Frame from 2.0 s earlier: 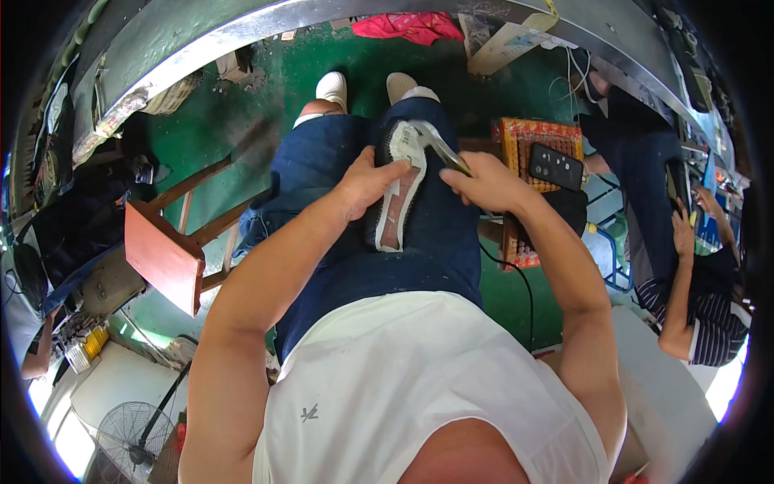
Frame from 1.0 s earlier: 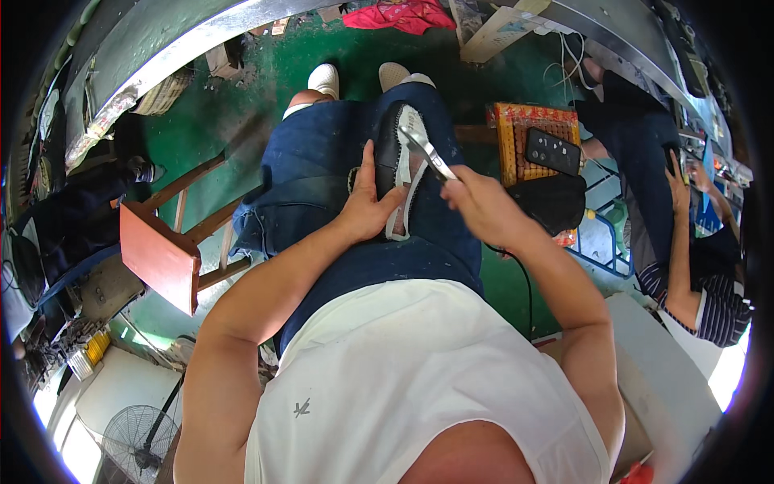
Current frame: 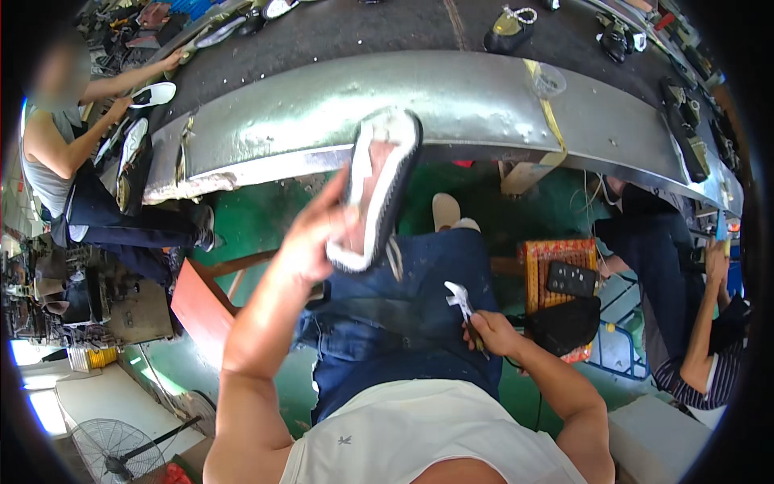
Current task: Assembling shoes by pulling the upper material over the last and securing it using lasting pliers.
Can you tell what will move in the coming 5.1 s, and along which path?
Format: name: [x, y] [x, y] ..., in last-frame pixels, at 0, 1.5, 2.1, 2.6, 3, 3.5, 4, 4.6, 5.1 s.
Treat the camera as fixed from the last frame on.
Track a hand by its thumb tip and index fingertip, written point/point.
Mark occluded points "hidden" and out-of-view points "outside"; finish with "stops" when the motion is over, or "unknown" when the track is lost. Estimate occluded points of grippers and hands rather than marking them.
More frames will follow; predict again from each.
metal lasting pliers: [467, 315] [485, 130] [463, 118] [482, 191] [485, 276] [470, 277] [436, 283] [449, 308] [487, 291]
black and olive shoe on a last: [375, 190] [246, 19] [246, 19] [246, 19] hidden hidden hidden hidden hidden
black and olive shoe on a last: hidden [265, 11] [246, 18] [407, 280] [432, 298] [414, 292] [409, 291] [408, 285] [408, 283]
left hand: [356, 209]/[368, 165] [256, 26]/[249, 24] [223, 39]/[231, 39] [401, 305]/[375, 247] [454, 271]/[436, 242] [417, 294]/[401, 239] [402, 260]/[401, 234] [408, 275]/[387, 230] [414, 307]/[396, 248]
right hand: [473, 316]/[467, 329] [492, 134]/[494, 105] [480, 126]/[480, 98] [480, 205]/[491, 185] [475, 298]/[474, 291] [463, 309]/[461, 299] [434, 306]/[439, 306] [458, 331]/[455, 318] [473, 318]/[473, 307]

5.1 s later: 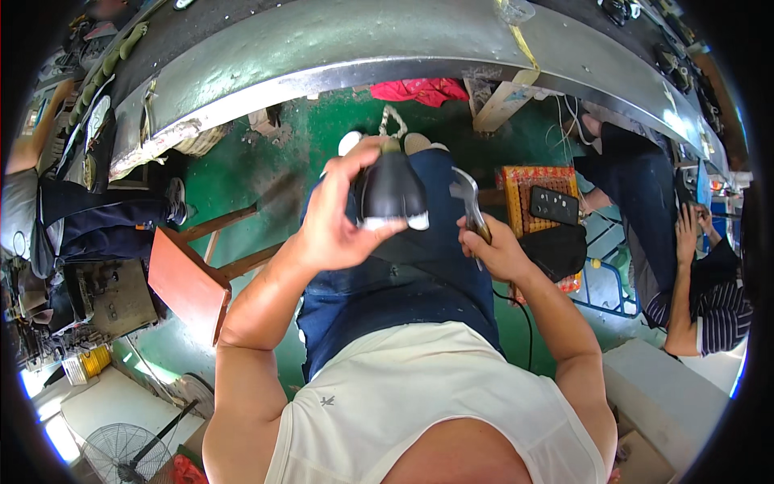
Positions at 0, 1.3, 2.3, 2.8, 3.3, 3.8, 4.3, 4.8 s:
metal lasting pliers: [472, 208] [427, 251] [415, 236] [434, 240] [442, 205] [427, 173] [429, 209] [455, 225]
black and olive shoe on a last: [391, 188] [420, 224] [409, 224] [412, 207] [411, 212] [412, 213] [415, 219] [408, 213]
left hand: [399, 216]/[375, 148] [410, 258]/[393, 215] [379, 223]/[400, 219] [382, 210]/[383, 205] [402, 220]/[398, 195] [408, 227]/[413, 202] [404, 241]/[382, 205] [395, 249]/[384, 193]
right hand: [461, 237]/[459, 227] [456, 259]/[451, 246] [447, 252]/[456, 244] [449, 263]/[452, 251] [453, 223]/[458, 214] [435, 192]/[451, 201] [437, 232]/[449, 244] [455, 242]/[458, 254]

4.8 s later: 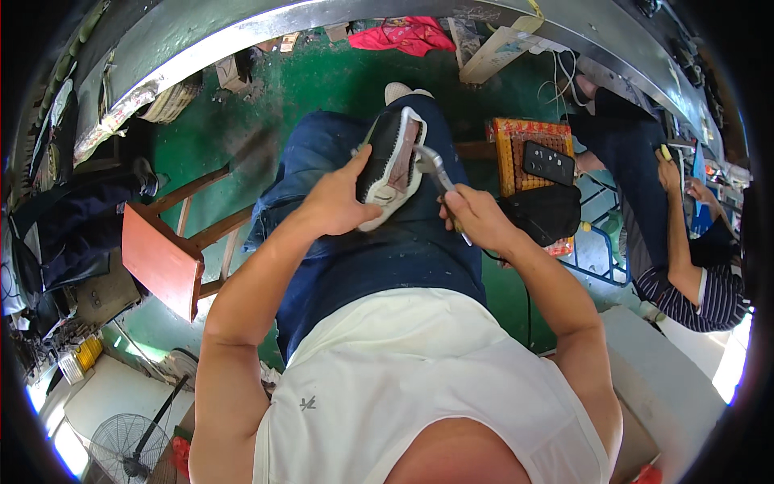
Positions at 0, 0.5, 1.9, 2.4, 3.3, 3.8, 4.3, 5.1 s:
metal lasting pliers: [443, 181] [463, 182] [419, 170] [429, 135] [453, 175] stops
black and olive shoe on a last: [389, 167] [362, 160] [395, 167] [400, 170] [379, 153] [376, 134] [354, 149] [359, 209]
left hand: [375, 208]/[362, 146] [380, 95]/[376, 91] [384, 161]/[370, 131] [397, 168]/[399, 136] [363, 137]/[384, 139] [338, 114]/[380, 113] [321, 143]/[324, 124] [338, 246]/[337, 202]
right hand: [443, 200]/[446, 213] [460, 209]/[452, 198] [422, 196]/[429, 203] [433, 145]/[436, 165] [450, 181]/[442, 196] [460, 176]/[445, 191] [458, 173]/[444, 188] [453, 179]/[443, 191]

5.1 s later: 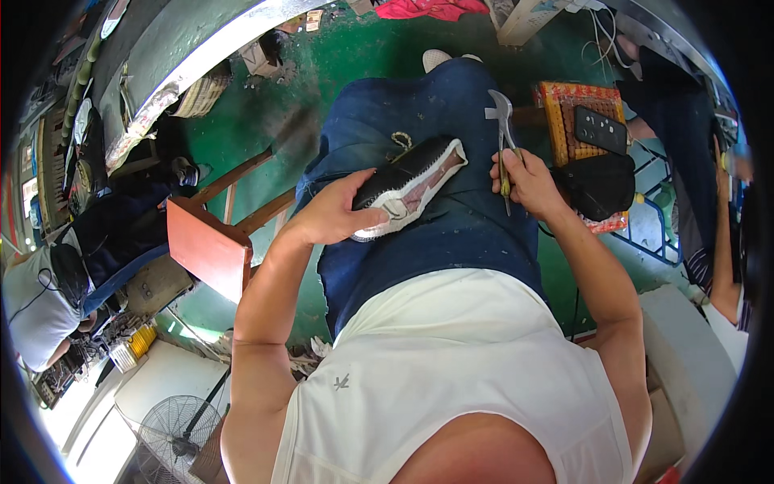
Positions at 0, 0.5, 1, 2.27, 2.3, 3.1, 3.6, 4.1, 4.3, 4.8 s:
metal lasting pliers: [503, 143] [539, 117] [461, 100] [417, 146] [414, 146] [418, 146] [418, 141] [422, 157] [436, 166] [411, 135]
black and olive shoe on a last: [408, 186] [435, 140] [435, 142] [388, 127] [387, 127] [395, 117] [396, 122] [405, 125] [408, 124] [404, 118]
left hand: [387, 226]/[384, 180] [444, 174]/[418, 148] [448, 178]/[414, 150] [364, 128]/[365, 112] [364, 125]/[366, 111] [345, 104]/[364, 124] [352, 112]/[364, 118] [383, 123]/[366, 129] [384, 135]/[367, 132] [383, 152]/[365, 128]
right hand: [504, 150]/[495, 163] [516, 103]/[501, 122] [442, 85]/[435, 112] [437, 175]/[431, 180] [434, 172]/[427, 178] [442, 173]/[436, 157] [432, 168]/[442, 172] [453, 181]/[456, 171] [458, 189]/[454, 180] [428, 159]/[438, 152]

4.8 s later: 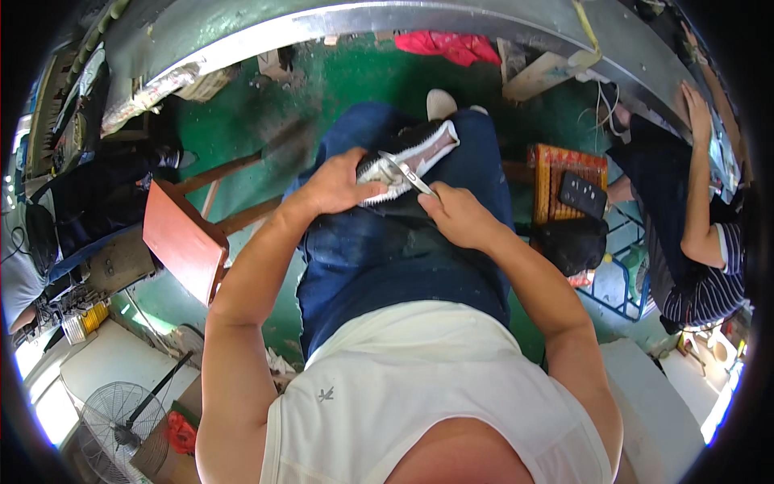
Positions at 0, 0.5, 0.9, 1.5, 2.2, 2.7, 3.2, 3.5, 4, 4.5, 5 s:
metal lasting pliers: [411, 178] [521, 22] outside [504, 12] [511, 0] [502, 97] [472, 148] [470, 138] [522, 143] [449, 185] [445, 171]
black and olive shoe on a last: [408, 161] outside outside outside hidden hidden hidden hidden hidden hidden hidden
black and olive shoe on a last: hidden outside outside outside outside [427, 171] [415, 201] [414, 192] [432, 177] [414, 189] [416, 187]
left hand: [382, 188]/[367, 161] outside outside outside outside [386, 219]/[387, 149] [433, 172]/[436, 164] [412, 134]/[406, 137] [463, 152]/[455, 109] [408, 142]/[412, 118] [413, 147]/[419, 123]
right hand: [423, 203]/[431, 198] [529, 46]/[551, 24] [527, 19]/outside [536, 41]/[546, 7] [529, 23]/[544, 1] [492, 125]/[504, 117] [463, 175]/[476, 164] [463, 165]/[477, 158] [505, 158]/[503, 154] [450, 221]/[443, 217] [449, 201]/[452, 191]

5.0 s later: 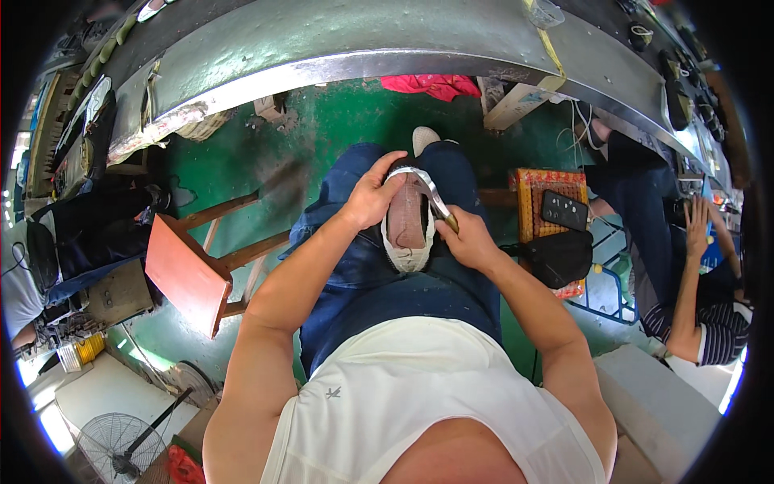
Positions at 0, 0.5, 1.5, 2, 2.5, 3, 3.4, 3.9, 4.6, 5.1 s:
metal lasting pliers: [433, 197] [426, 161] [367, 188] [436, 189] [474, 232] [440, 237] [447, 243] [429, 239] [460, 187] [443, 224]
black and olive shoe on a last: [408, 215] [383, 223] [372, 225] [402, 198] [426, 225] [432, 225] [436, 223] [424, 218] [429, 219] [429, 222]
left hand: [403, 177]/[407, 155] [370, 242]/[368, 181] [359, 246]/[344, 186] [379, 187]/[393, 192] [425, 249]/[414, 217] [428, 260]/[412, 212] [427, 259]/[407, 212] [388, 208]/[409, 206] [426, 226]/[428, 195] [416, 241]/[403, 214]
right hand: [438, 224]/[441, 215] [406, 210]/[404, 186] [380, 254]/[374, 177] [410, 213]/[423, 195] [487, 261]/[478, 241] [484, 239]/[471, 216] [473, 262]/[478, 255] [448, 265]/[456, 259] [466, 219]/[474, 225] [454, 243]/[463, 246]

